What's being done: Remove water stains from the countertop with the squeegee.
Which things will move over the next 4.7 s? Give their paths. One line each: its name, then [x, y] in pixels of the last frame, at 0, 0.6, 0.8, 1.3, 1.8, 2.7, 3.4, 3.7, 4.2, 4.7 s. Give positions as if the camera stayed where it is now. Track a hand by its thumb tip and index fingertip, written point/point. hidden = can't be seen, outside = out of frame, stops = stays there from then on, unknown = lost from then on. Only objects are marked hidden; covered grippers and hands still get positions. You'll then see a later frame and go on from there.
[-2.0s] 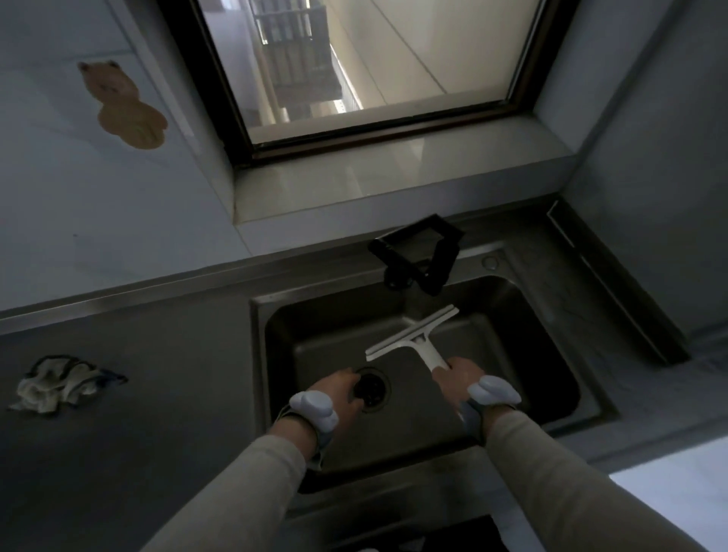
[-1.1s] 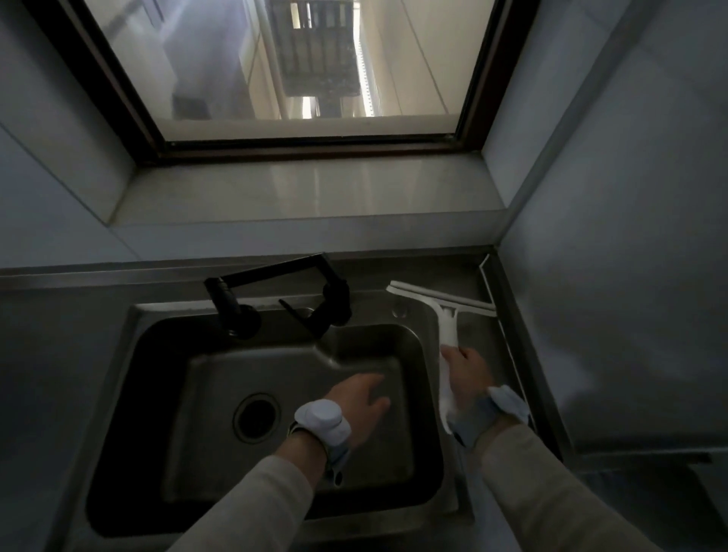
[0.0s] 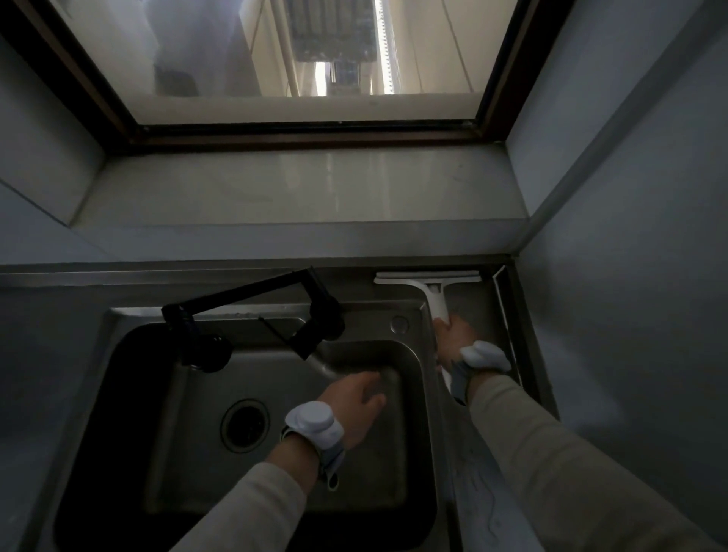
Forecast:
white squeegee: [438, 305] [426, 325] [422, 347] [434, 360] [441, 359] [450, 348] [469, 356] [450, 359] [416, 372] [389, 388]
left hand: [384, 390]/[381, 368] [361, 412]/[357, 385] [362, 426]/[357, 397] [373, 438]/[371, 408] [406, 423]/[406, 403] [430, 365]/[410, 347] [439, 367]/[443, 329] [420, 374]/[425, 333] [381, 392]/[383, 348] [354, 418]/[354, 387]
right hand: [437, 316]/[435, 326] [422, 347]/[426, 351] [420, 361]/[422, 372] [419, 387]/[419, 390] [412, 374]/[418, 382] [512, 346]/[506, 345] [528, 368]/[524, 363] [520, 372]/[514, 370] [518, 394]/[513, 390] [525, 405]/[519, 401]

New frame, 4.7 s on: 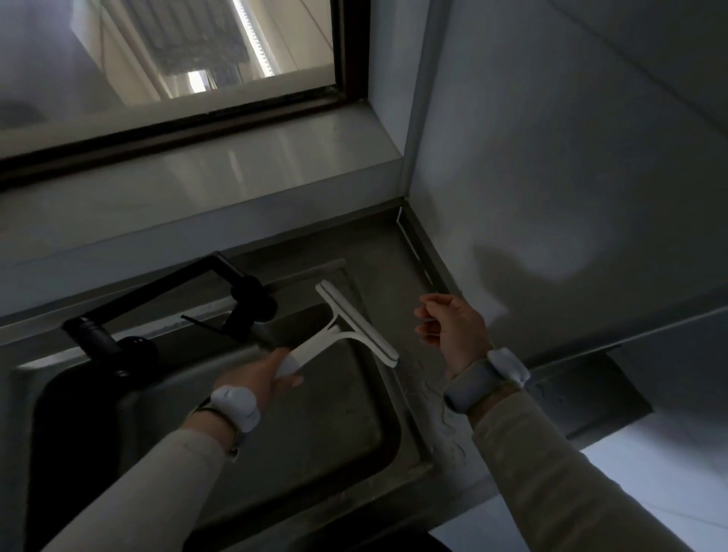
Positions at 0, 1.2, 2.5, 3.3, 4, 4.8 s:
white squeegee: [325, 338] [427, 357] [364, 395] [406, 438] [484, 440] [449, 429]
left hand: [300, 373]/[294, 348] [405, 376]/[398, 343] [334, 423]/[329, 386] [384, 480]/[367, 467] [487, 493]/[456, 477] [430, 473]/[410, 433]
right hand: [429, 303]/[422, 300] [485, 316]/[477, 314] [479, 453]/[466, 450] [501, 508]/[494, 501] [576, 492]/[579, 495] [567, 490]/[561, 490]

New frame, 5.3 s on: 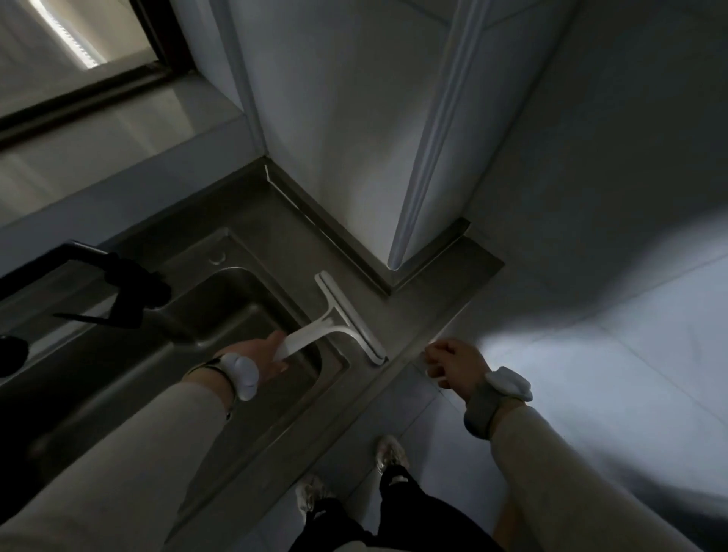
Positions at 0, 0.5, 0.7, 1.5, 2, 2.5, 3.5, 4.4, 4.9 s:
white squeegee: [318, 329] [294, 335] [284, 340] [354, 329] [365, 329] [325, 340] [267, 370] [193, 392] [172, 431]
left hand: [289, 361]/[283, 332] [257, 367]/[256, 342] [248, 374]/[245, 348] [346, 367]/[330, 365] [358, 367]/[341, 360] [296, 378]/[288, 352] [232, 401]/[228, 377] [177, 437]/[150, 420] [163, 488]/[151, 475]
right hand: [430, 347]/[426, 350] [407, 363]/[404, 365] [402, 363]/[397, 362] [442, 346]/[438, 347] [464, 347]/[458, 349] [448, 356]/[444, 358] [376, 387]/[372, 390] [291, 376]/[289, 387] [166, 451]/[172, 467]

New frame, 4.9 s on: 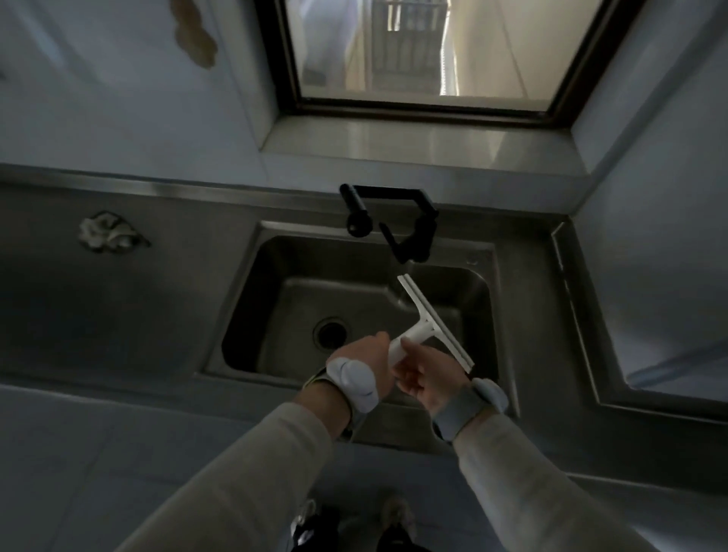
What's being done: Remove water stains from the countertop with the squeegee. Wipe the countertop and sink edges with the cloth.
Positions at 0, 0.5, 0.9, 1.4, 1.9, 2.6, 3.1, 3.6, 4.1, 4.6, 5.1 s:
white squeegee: [415, 333] [254, 350] [224, 308] [177, 237] [142, 219] [102, 216] [84, 223] [69, 211] stops
white cloth with dark trim: [109, 233] [109, 233] [109, 233] [109, 233] [110, 228] [95, 263] [54, 234] [41, 231] [78, 245] [105, 251] [121, 233]
left hand: [394, 358]/[388, 345] [216, 391]/[209, 382] [145, 321]/[149, 319] [108, 265]/[110, 265] [111, 233]/[120, 213] [65, 251]/[76, 247] [20, 219]/[24, 212] [11, 220]/[5, 207] [34, 237]/[55, 227] [69, 233]/[79, 214] [72, 188]/[79, 187]
right hand: [400, 341]/[394, 353] [249, 350]/[251, 357] [219, 320]/[225, 323] [176, 257]/[185, 257] [141, 240]/[152, 240] [101, 229]/[118, 231] [81, 235]/[93, 239] [82, 228]/[95, 226] [61, 223]/[61, 217] [62, 211]/[60, 207] [94, 207]/[107, 207]

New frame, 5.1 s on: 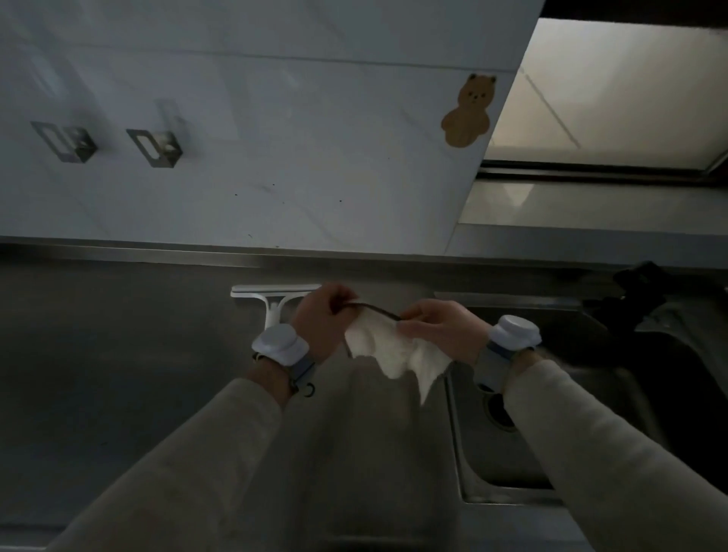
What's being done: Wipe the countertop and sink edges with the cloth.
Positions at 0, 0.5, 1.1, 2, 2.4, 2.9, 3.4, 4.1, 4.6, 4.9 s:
white cloth with dark trim: [394, 346] [371, 317] [376, 301] [367, 364] [366, 364] [366, 363] [370, 367] [366, 361] [370, 365] [358, 363]
left hand: [354, 301]/[356, 298] [335, 266]/[341, 265] [318, 283]/[324, 287] [313, 349]/[313, 356] [320, 345]/[317, 361] [328, 368]/[318, 359] [334, 386]/[316, 350] [363, 415]/[360, 368] [371, 426]/[372, 376] [353, 422]/[343, 370]
right hand: [397, 326]/[397, 322] [429, 317]/[439, 323] [438, 303]/[436, 292] [414, 345]/[420, 344] [414, 345]/[421, 345] [398, 377]/[423, 323] [422, 377]/[429, 363] [410, 356]/[417, 356] [427, 369]/[417, 357] [397, 369]/[400, 345]

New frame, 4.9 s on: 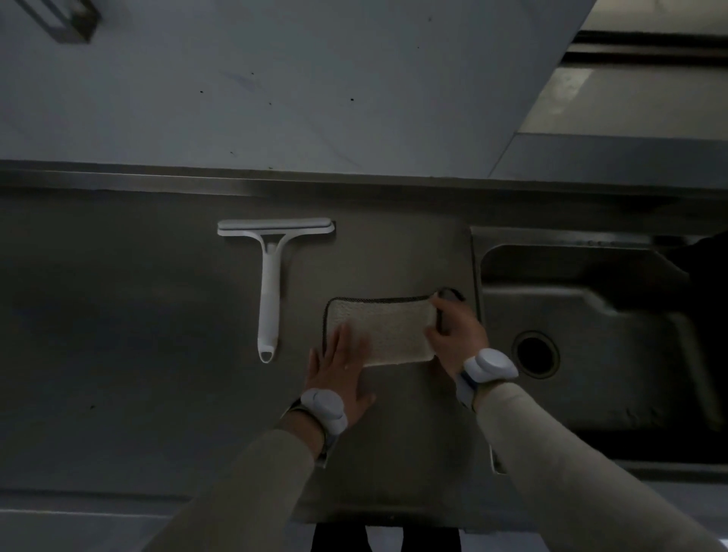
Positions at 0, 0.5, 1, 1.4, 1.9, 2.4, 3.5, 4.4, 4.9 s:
white cloth with dark trim: [383, 330] [349, 331] [350, 333] [355, 330] [368, 291] [390, 229] [432, 260] [388, 330] [389, 399]
left hand: [375, 388]/[362, 329] [319, 364]/[308, 324] [307, 369]/[303, 330] [304, 358]/[300, 317] [335, 323]/[321, 284] [395, 320]/[328, 268] [401, 328]/[333, 269] [315, 378]/[302, 339] [321, 413]/[300, 358]
right hand: [428, 330]/[432, 300] [347, 336]/[348, 298] [353, 336]/[358, 302] [331, 348]/[332, 313] [354, 310]/[351, 282] [376, 244]/[367, 221] [422, 282]/[410, 255] [373, 346]/[366, 314] [377, 416]/[374, 377]

